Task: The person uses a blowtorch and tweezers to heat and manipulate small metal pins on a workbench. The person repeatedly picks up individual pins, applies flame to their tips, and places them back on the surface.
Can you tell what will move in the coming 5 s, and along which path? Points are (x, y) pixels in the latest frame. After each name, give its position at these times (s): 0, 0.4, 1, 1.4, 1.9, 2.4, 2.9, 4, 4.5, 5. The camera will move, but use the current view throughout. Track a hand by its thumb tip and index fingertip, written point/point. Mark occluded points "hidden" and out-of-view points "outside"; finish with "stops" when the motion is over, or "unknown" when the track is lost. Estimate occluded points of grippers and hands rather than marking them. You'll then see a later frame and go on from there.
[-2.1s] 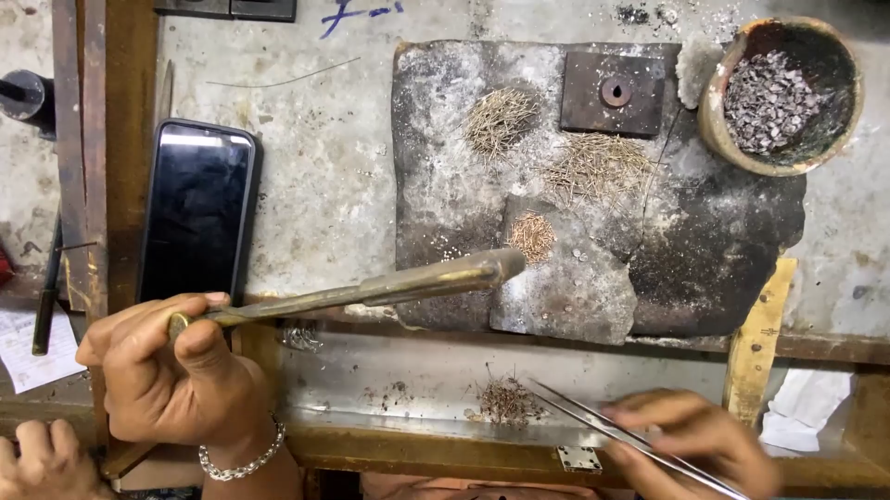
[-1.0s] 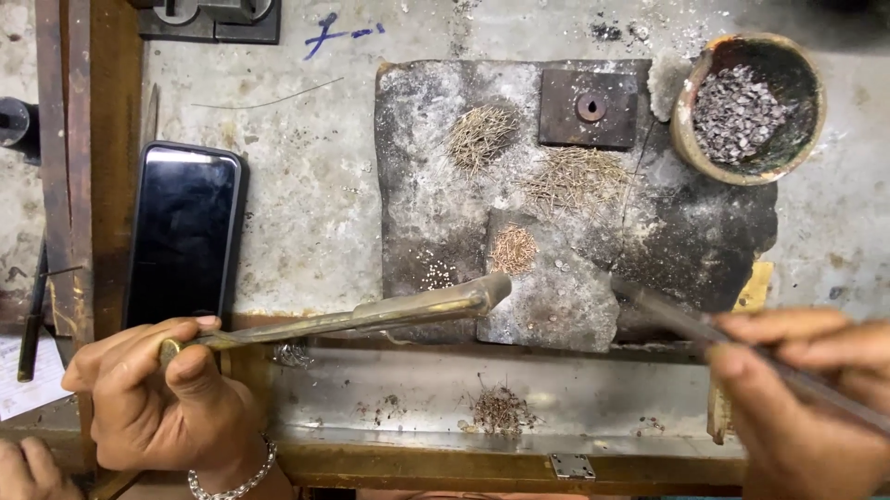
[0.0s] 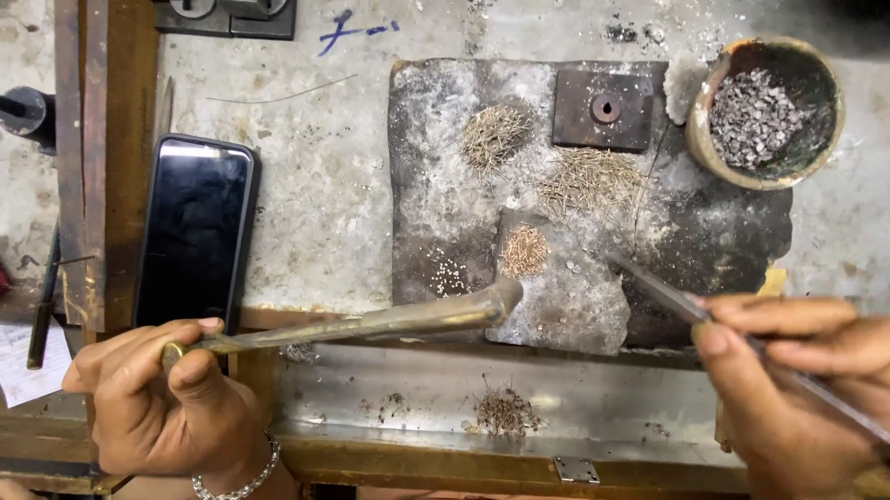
brass blowtorch: (348, 328) (347, 332) (351, 331) (351, 331) (351, 334) (363, 339) (383, 347) (370, 335) (381, 346) (390, 354)
steel tweezers: (751, 347) (724, 368) (724, 385) (723, 302) (736, 309) (710, 346) (706, 360) (684, 381) (678, 387) (661, 399)
small metal pin: (575, 245) (557, 272) (553, 278) (550, 281) (550, 285) (549, 288) (566, 297) (557, 299) (560, 303) (550, 310)
left hand: (191, 353)/(191, 339) (196, 362)/(202, 350) (203, 360)/(203, 347) (202, 358)/(205, 346) (204, 356)/(204, 344) (227, 360)/(220, 341) (244, 356)/(235, 340) (234, 352)/(226, 336) (241, 361)/(236, 339) (253, 362)/(246, 338)
right hand: (708, 319)/(738, 347) (666, 344)/(736, 366) (657, 380)/(715, 380) (678, 288)/(734, 302) (678, 318)/(741, 308) (672, 346)/(728, 344) (687, 365)/(726, 364) (666, 378)/(713, 397) (657, 387)/(712, 406) (643, 392)/(697, 420)

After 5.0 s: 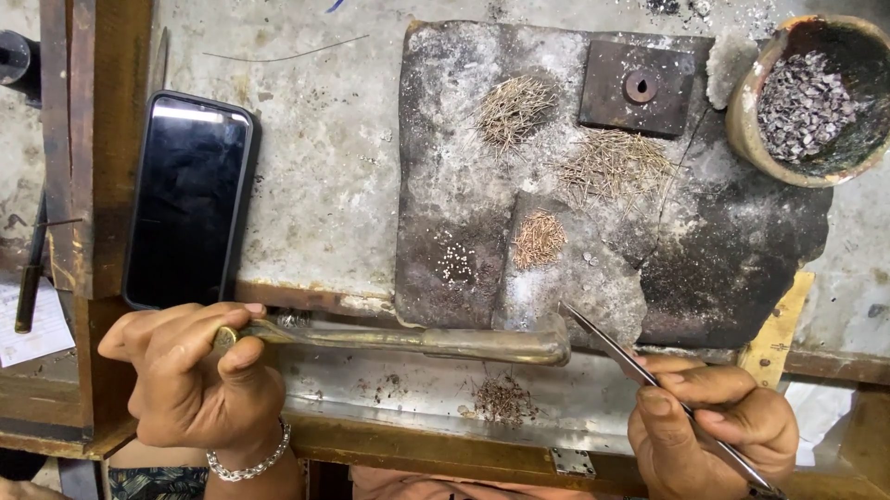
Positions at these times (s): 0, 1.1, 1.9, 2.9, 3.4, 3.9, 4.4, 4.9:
brass blowtorch: (394, 340) (389, 350) (390, 347) (333, 325) (342, 319) (363, 331) stops
steel tweezers: (674, 403) (667, 405) (666, 403) (618, 450) (689, 435) (682, 417) (689, 421) (723, 415)
small metal pin: (562, 303) (553, 307) (550, 305) (513, 372) hidden hidden hidden hidden
left hand: (249, 343)/(243, 316) (238, 356)/(233, 322) (241, 350)/(240, 320) (178, 343)/(171, 324) (193, 344)/(188, 326) (212, 343)/(213, 323) stops
right hand: (656, 395)/(711, 428) (642, 402)/(698, 425) (641, 404)/(696, 427) (642, 496)/(632, 457) (672, 460)/(734, 454) (656, 424)/(712, 434) (669, 440)/(723, 433) (694, 421)/(741, 420)

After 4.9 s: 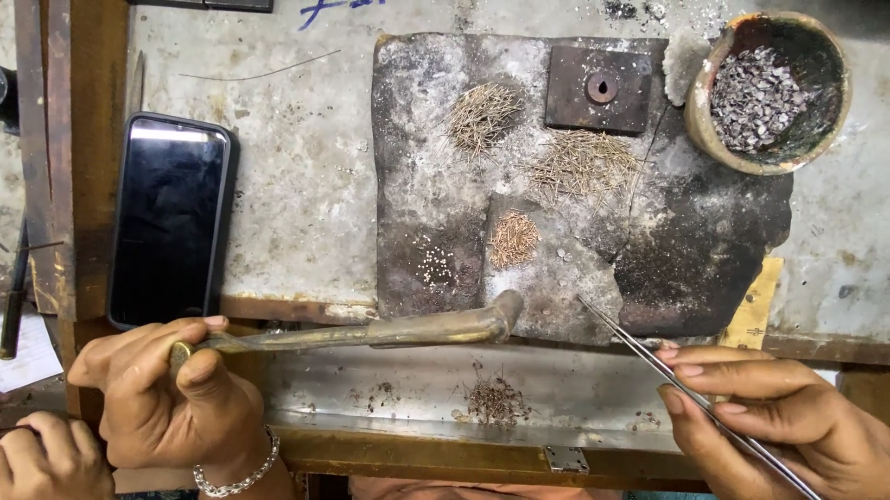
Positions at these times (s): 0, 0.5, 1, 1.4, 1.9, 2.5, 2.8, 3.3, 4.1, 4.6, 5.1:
brass blowtorch: (348, 335) (352, 332) (370, 329) (380, 344) (392, 349) (395, 353) (394, 354) (399, 354) (402, 353) (402, 354) (389, 351)
steel tweezers: (698, 399) (715, 416) (684, 421) (687, 392) (681, 400) (680, 406) stops
left hand: (200, 357)/(196, 339) (204, 347)/(204, 335) (227, 351)/(219, 333) (232, 352)/(228, 334) (248, 352)/(242, 325) (248, 353)/(244, 326) (243, 359)/(237, 332) (250, 356)/(243, 327) (255, 353)/(247, 326) (252, 357)/(244, 327) (233, 360)/(234, 327)
right hand: (673, 407)/(714, 402) (676, 414)/(701, 407) (657, 450)/(701, 441) (670, 398)/(711, 412) (655, 405)/(697, 415) (660, 409)/(696, 412) stops

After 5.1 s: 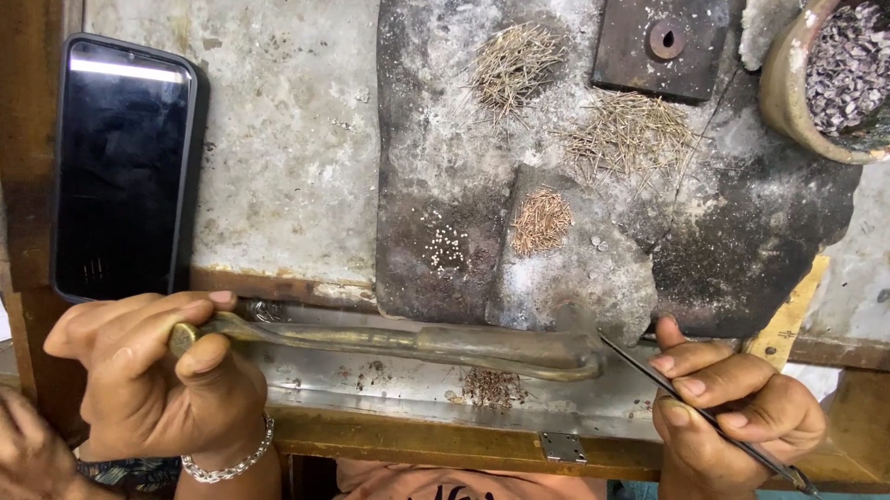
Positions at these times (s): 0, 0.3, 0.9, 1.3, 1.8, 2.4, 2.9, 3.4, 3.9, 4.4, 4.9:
brass blowtorch: (389, 342) (348, 331) (351, 329) (359, 328) (355, 324) (352, 319) (349, 320) (322, 313) (215, 267) (202, 272) (276, 302)
steel tweezers: (709, 417) (696, 408) (700, 414) (708, 413) (814, 321) (810, 256) (822, 293) (805, 391) (772, 228) (747, 213) (811, 308)
left hand: (204, 352)/(207, 308) (167, 349)/(169, 321) (176, 348)/(171, 321) (180, 344)/(177, 317) (191, 336)/(182, 317) (183, 334)/(176, 320) (184, 335)/(177, 321) (148, 343)/(141, 316) outside/(49, 322) outside/(47, 326) (63, 355)/(86, 322)
right hand: (679, 418)/(725, 423) (679, 419)/(727, 425) (678, 424)/(733, 431) (692, 419)/(750, 435) (818, 323)/outside (789, 244)/(879, 242) (802, 298)/outside (782, 397)/(812, 419) (644, 227)/(750, 218) (627, 208)/(715, 215) (782, 329)/(872, 349)

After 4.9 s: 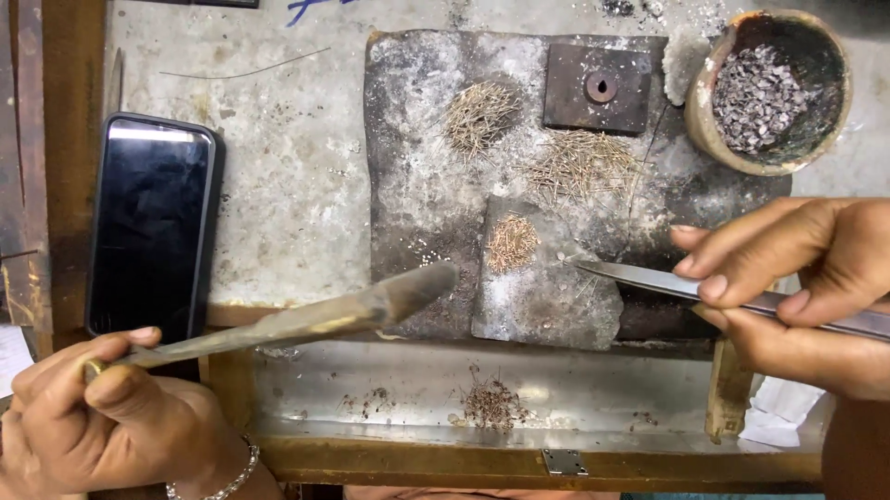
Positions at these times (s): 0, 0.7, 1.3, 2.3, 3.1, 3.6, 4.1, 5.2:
brass blowtorch: (278, 328) (336, 333) (354, 326) (374, 326) (375, 331) (380, 330) (381, 330) (370, 335)
steel tweezers: (737, 299) (760, 354) (680, 366) (670, 383) (661, 394) (687, 384) (673, 396) (625, 404)
left hand: (98, 377)/(113, 353) (182, 356)/(177, 343) (207, 351)/(201, 334) (229, 346)/(218, 328) (225, 350)/(214, 331) (230, 351)/(219, 332) (233, 356)/(218, 337) (218, 358)/(207, 341)
right hand: (719, 320)/(785, 328) (753, 383)/(814, 357) (654, 370)/(707, 385) (641, 382)/(692, 394) (645, 402)/(697, 418) (657, 370)/(708, 391) (642, 395)/(693, 410) (610, 406)/(647, 434)

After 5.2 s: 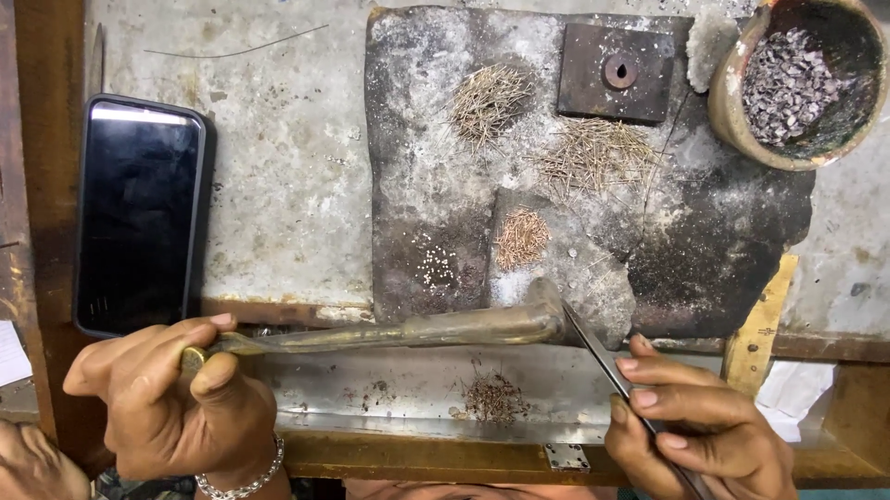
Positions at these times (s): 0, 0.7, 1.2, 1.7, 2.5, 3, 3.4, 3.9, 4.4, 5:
brass blowtorch: (375, 336) (387, 330) (391, 328) (389, 331) (384, 330) (383, 329) (382, 331) (379, 329) (385, 329) (401, 343)
steel tweezers: (640, 410) (676, 396) (676, 396) (673, 394) (638, 399) (659, 394) (680, 396) (676, 394) (675, 400) (628, 426)
left hand: (217, 365)/(205, 343) (234, 355)/(222, 337) (244, 354)/(222, 337) (236, 355)/(220, 334) (236, 357)/(215, 336) (231, 358)/(218, 337) (229, 360)/(213, 337) (227, 355)/(213, 337) (234, 356)/(215, 340) (247, 364)/(232, 340)
right hand: (623, 411)/(664, 443) (656, 402)/(709, 421) (646, 393)/(701, 415) (648, 399)/(709, 418) (615, 415)/(652, 440) (641, 413)/(705, 428) (660, 396)/(725, 424) (651, 410)/(710, 429) (648, 401)/(702, 419) (633, 465)/(625, 430)

